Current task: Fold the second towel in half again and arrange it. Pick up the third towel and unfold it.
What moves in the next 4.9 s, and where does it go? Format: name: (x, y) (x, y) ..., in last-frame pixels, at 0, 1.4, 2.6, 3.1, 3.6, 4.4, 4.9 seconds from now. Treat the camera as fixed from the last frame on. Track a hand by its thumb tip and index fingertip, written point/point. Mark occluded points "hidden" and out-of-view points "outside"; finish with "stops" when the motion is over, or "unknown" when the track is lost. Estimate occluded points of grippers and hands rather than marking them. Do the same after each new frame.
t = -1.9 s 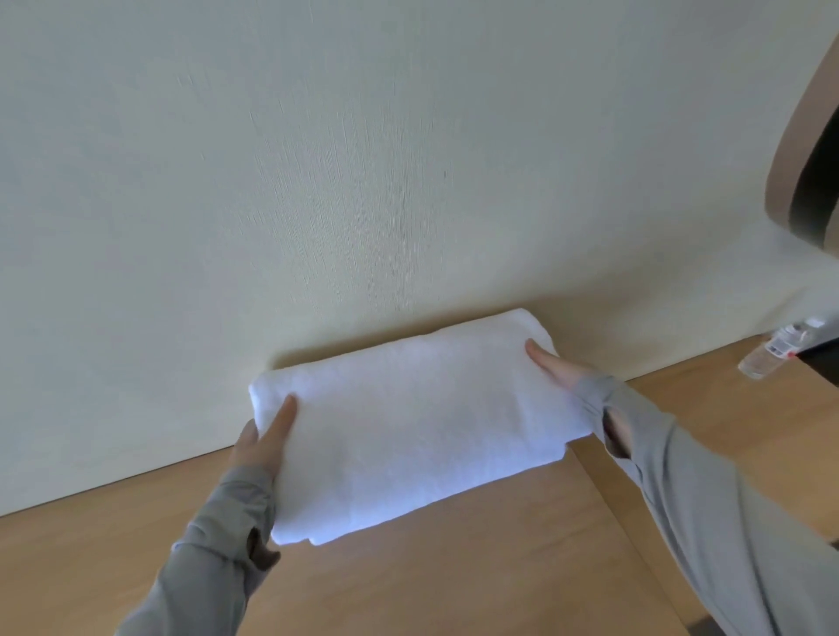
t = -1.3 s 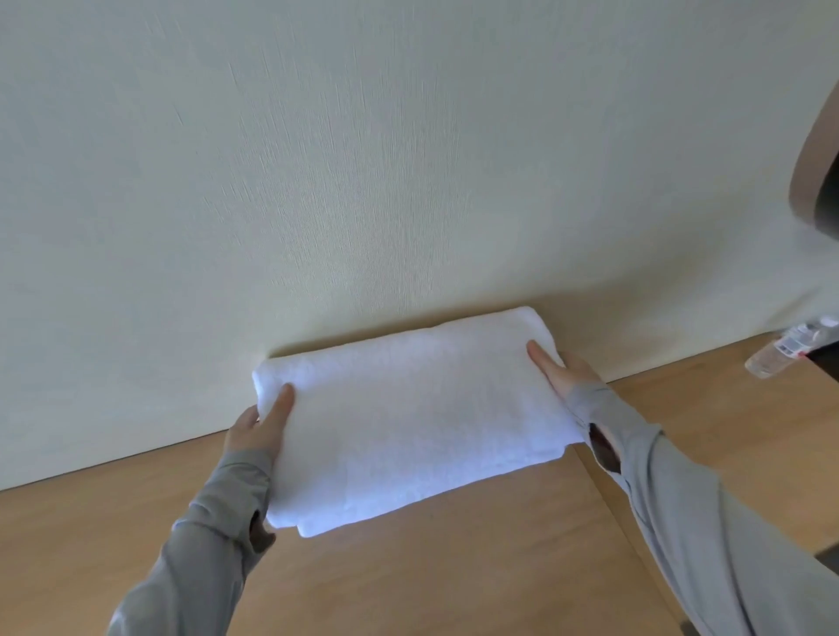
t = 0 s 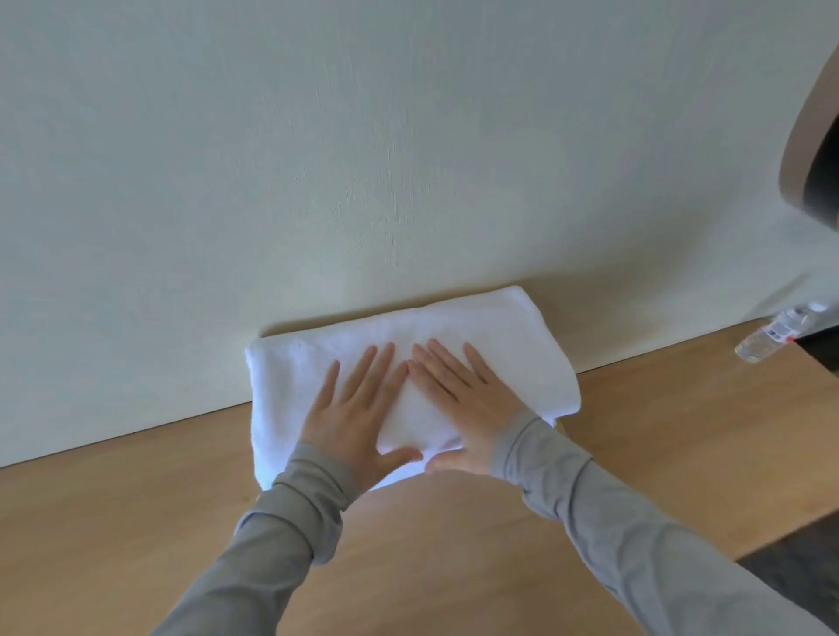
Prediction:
folded white towel: (413, 380) (410, 395) (437, 369) stops
left hand: (421, 443)/(400, 354) (262, 328)/(263, 355) (338, 387)/(318, 335) outside unknown
right hand: (426, 454)/(416, 359) (511, 292)/(512, 304) (447, 348)/(456, 304) (34, 356)/(53, 278) unknown

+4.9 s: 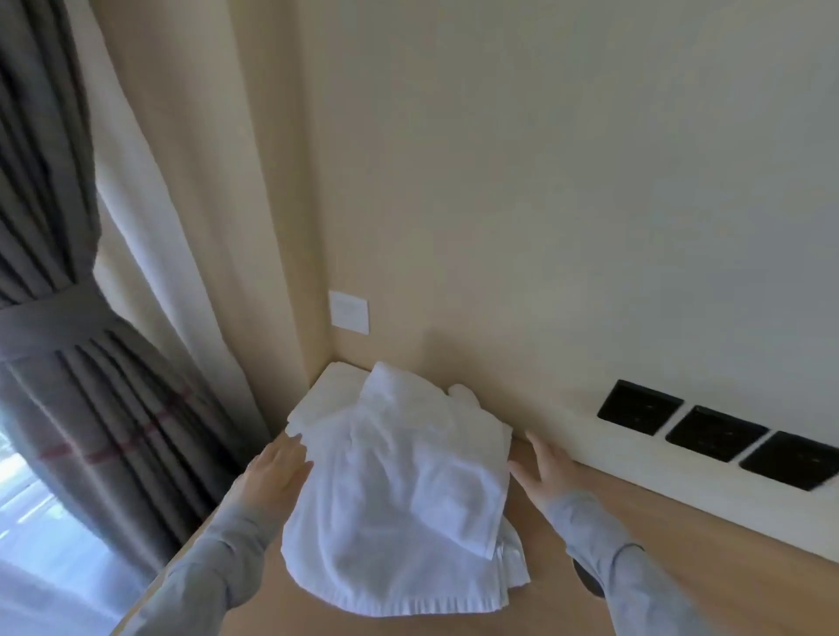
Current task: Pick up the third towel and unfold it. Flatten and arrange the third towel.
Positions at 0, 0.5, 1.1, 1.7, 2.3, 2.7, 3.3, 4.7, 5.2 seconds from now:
white towel embossed 'U Hotel': (404, 498) (404, 471) (428, 459) (596, 460) outside outside outside outside outside
left hand: (307, 461)/(309, 437) (392, 375)/(403, 361) (423, 367)/(429, 363) (495, 423)/(544, 387) (592, 377)/(605, 373) (837, 434)/(808, 416) (721, 629)/(695, 586) outside outside
right hand: (510, 458)/(528, 428) (432, 419)/(439, 385) (467, 415)/(481, 403) (805, 389)/outside outside unknown

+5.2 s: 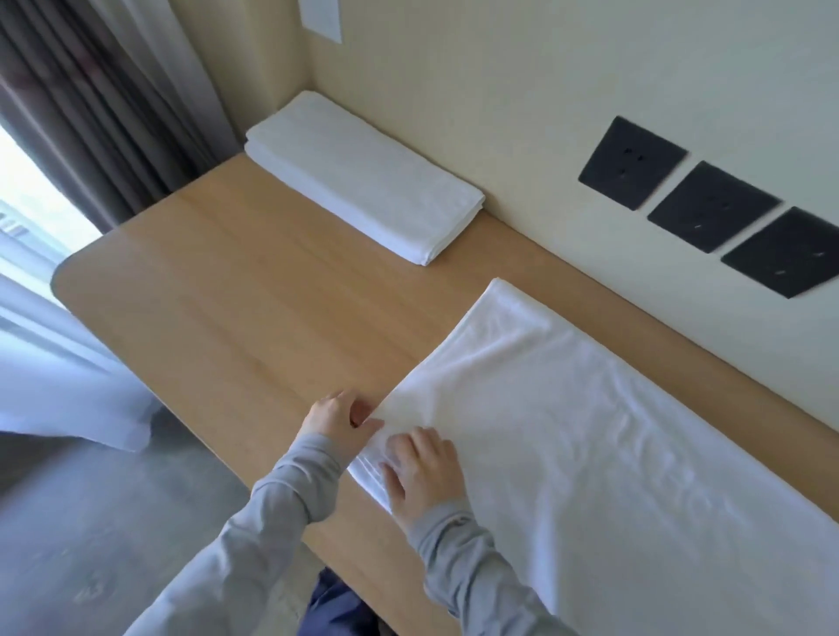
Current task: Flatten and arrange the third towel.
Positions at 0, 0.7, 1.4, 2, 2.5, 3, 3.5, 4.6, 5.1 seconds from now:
white towel embossed 'U Hotel': (603, 511) (576, 510) (583, 523) (594, 524) (588, 513) (582, 501) (563, 477) (606, 526) (606, 526)
left hand: (378, 422)/(369, 413) (359, 441)/(357, 431) (353, 441)/(359, 438) (366, 457)/(360, 463) (357, 452)/(358, 456) (348, 450)/(353, 439) (348, 458)/(348, 444) (422, 451)/(407, 397) (422, 448)/(409, 396)
right hand: (381, 484)/(391, 469) (370, 455)/(368, 455) (360, 458)/(365, 459) (386, 466)/(381, 459) (366, 468)/(360, 473) (492, 341)/(477, 325) (492, 292)/(489, 288) (496, 297)/(499, 266) (634, 393)/(656, 373)

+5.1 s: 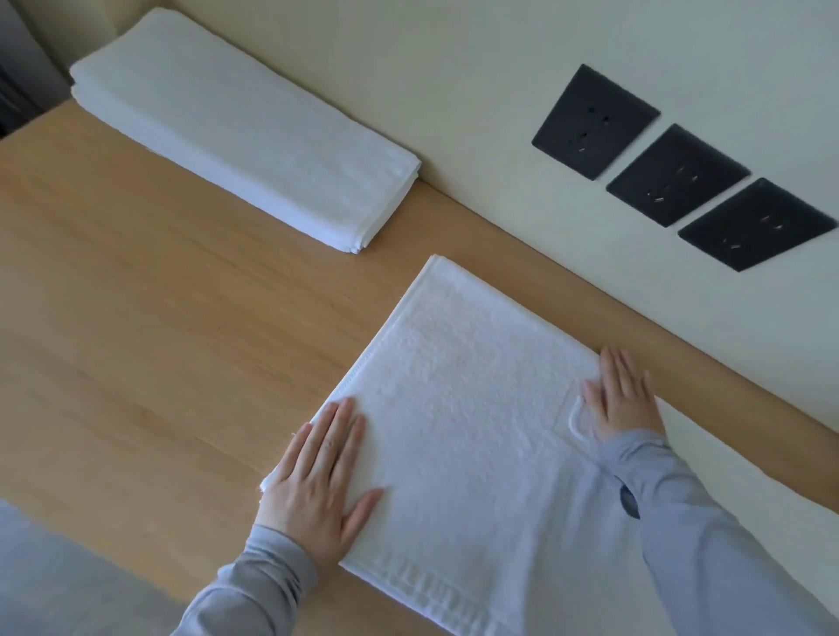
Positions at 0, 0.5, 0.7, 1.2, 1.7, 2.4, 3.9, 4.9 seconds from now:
white towel embossed 'U Hotel': (557, 498) (557, 498) (557, 498) (557, 498) (557, 498) (557, 498) (576, 526) (576, 532)
left hand: (378, 483)/(355, 419) (398, 440)/(396, 388) (402, 441)/(398, 386) (403, 442)/(399, 387) (384, 562)/(419, 475) (347, 523)/(413, 487) (312, 550)/(311, 550) (302, 525)/(302, 551)
right hand: (592, 377)/(609, 351) (444, 457)/(461, 418) (593, 561)/(628, 531) (529, 559)/(553, 513) outside outside outside outside

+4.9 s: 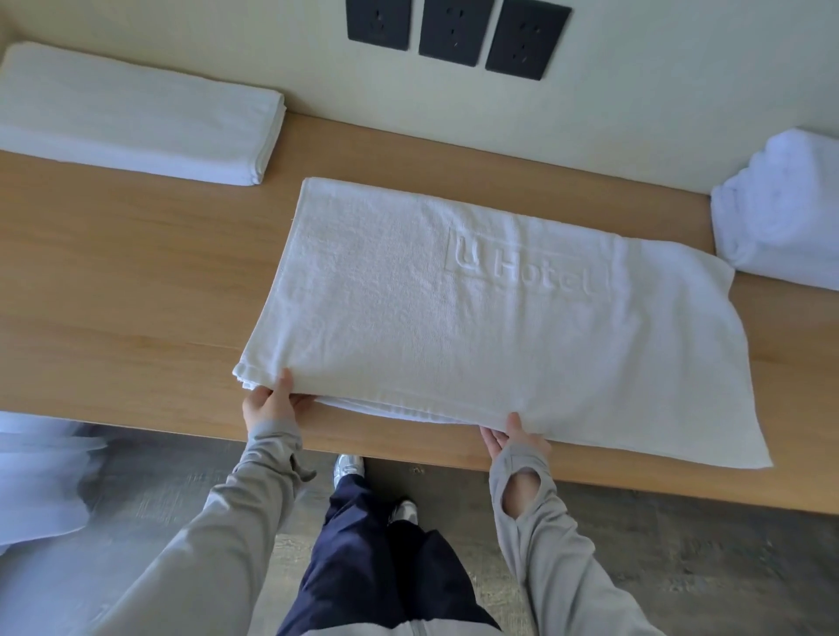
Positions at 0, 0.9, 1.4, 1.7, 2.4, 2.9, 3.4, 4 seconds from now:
white towel embossed 'U Hotel': (505, 328) (509, 329) (511, 326) (508, 334) (508, 338) (508, 338) (487, 337) (487, 337)
left hand: (286, 371)/(290, 383) (328, 382)/(330, 405) (297, 370)/(294, 386) (299, 394)/(284, 413) (270, 406)/(254, 409) (254, 408)/(221, 394) (337, 354)/(324, 317) (352, 300)/(333, 276)
right hand: (499, 414)/(508, 418) (458, 412)/(452, 426) (480, 404)/(483, 410) (476, 418)/(485, 419) (479, 421)/(488, 415) (481, 428)/(485, 448) (369, 368)/(357, 336) (371, 292)/(357, 262)

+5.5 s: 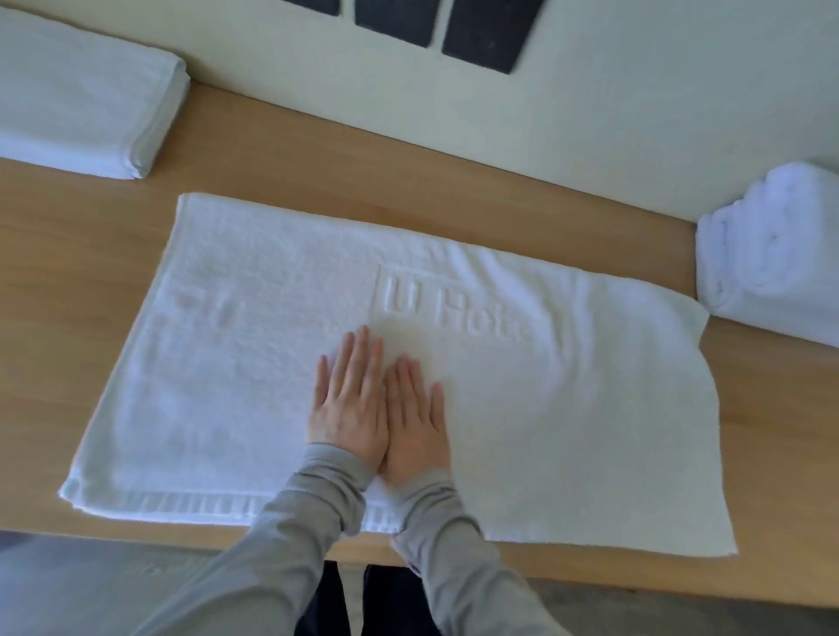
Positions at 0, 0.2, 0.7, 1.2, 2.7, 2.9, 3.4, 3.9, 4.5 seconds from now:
left hand: (383, 387)/(368, 346) (390, 388)/(369, 343) (481, 378)/(445, 333) (497, 376)/(475, 330) (444, 369)/(419, 333) (438, 375)/(420, 330) (436, 376)/(421, 330) (542, 406)/(524, 360) (548, 409)/(528, 363)
right hand: (370, 428)/(392, 387) (483, 443)/(494, 399) (560, 445)/(566, 407) (648, 438)/(653, 398) (452, 366)/(443, 323) (594, 311)/(602, 278) (541, 385)/(548, 346) (556, 463)/(565, 419) (571, 404)/(579, 359)

